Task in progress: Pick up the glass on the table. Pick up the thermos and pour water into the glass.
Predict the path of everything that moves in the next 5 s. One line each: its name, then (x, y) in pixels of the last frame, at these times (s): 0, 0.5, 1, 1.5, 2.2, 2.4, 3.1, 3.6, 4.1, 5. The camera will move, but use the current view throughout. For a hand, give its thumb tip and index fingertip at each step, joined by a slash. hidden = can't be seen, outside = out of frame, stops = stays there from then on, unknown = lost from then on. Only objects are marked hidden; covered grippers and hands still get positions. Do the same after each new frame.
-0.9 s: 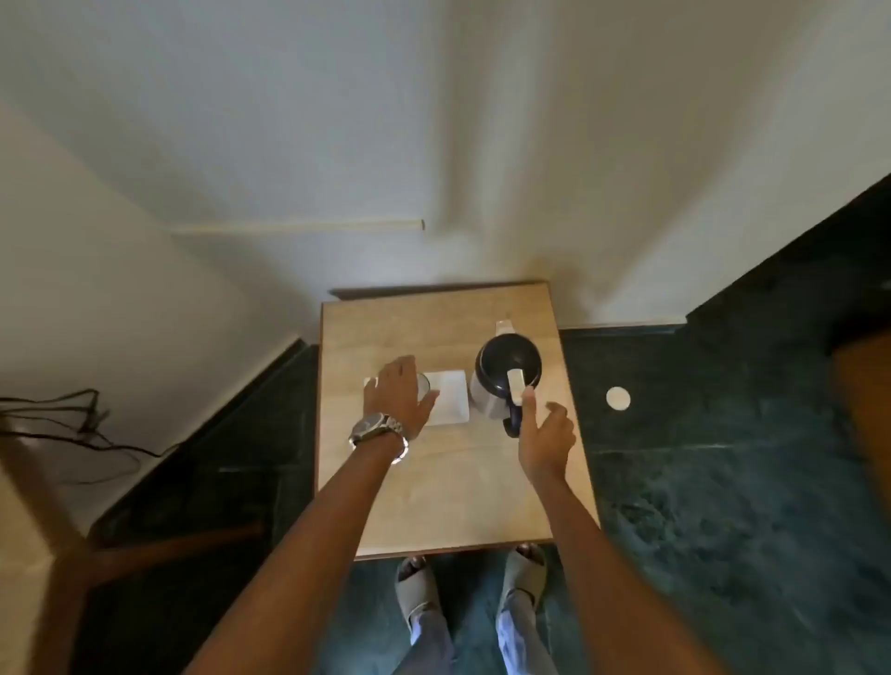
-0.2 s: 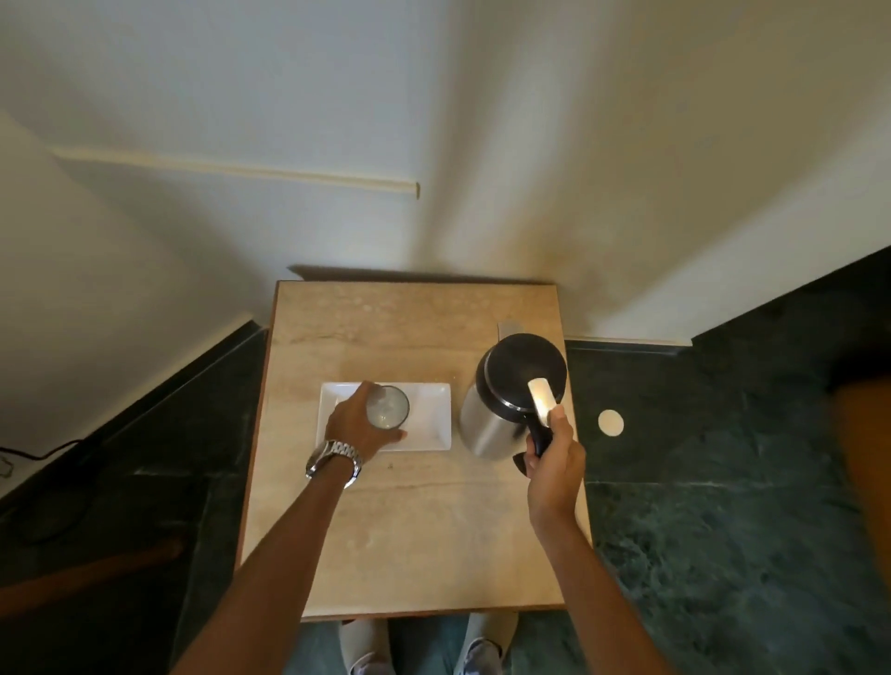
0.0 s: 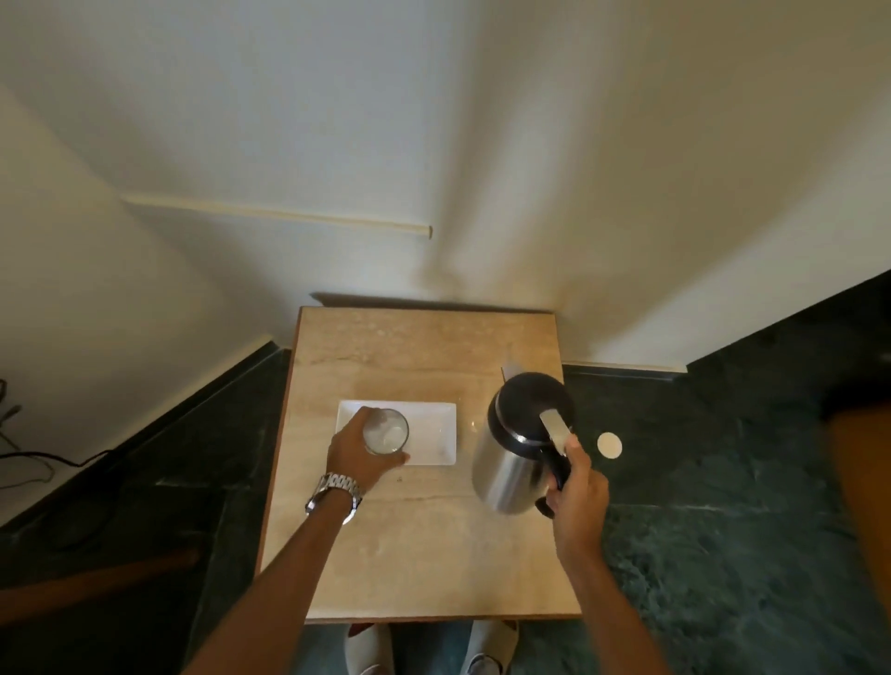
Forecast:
clear drinking glass: (386, 431) (334, 585) outside outside outside outside outside outside outside outside
steel thermos with black lid: (519, 443) outside hidden hidden hidden hidden hidden hidden hidden hidden
left hand: (412, 459)/(386, 421) outside/(353, 522) outside/(335, 662) outside outside outside outside outside outside outside
right hand: (567, 445)/(550, 483) outside unknown

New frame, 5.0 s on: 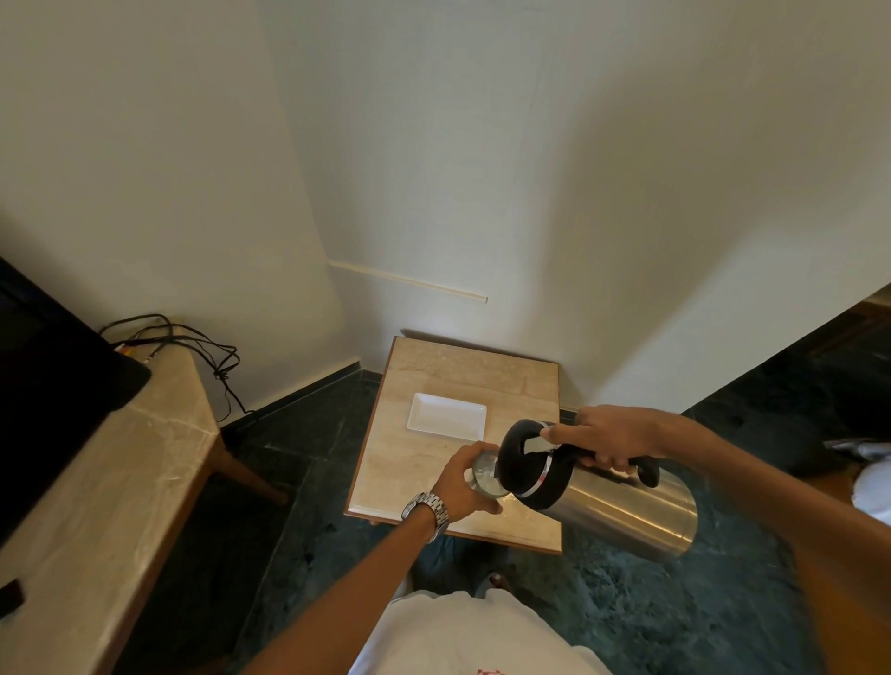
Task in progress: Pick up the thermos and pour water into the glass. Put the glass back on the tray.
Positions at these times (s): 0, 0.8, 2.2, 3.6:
clear drinking glass: (486, 476) (487, 480) (480, 384) (452, 405)
steel thermos with black lid: (597, 490) (595, 495) (550, 390) (524, 397)
left hand: (504, 506)/(498, 453) (507, 509)/(498, 457) (498, 404)/(482, 374) (465, 421)/(455, 399)
right hand: (543, 427)/(580, 461) (539, 430)/(575, 465) (583, 389)/(574, 412) (538, 417)/(532, 418)

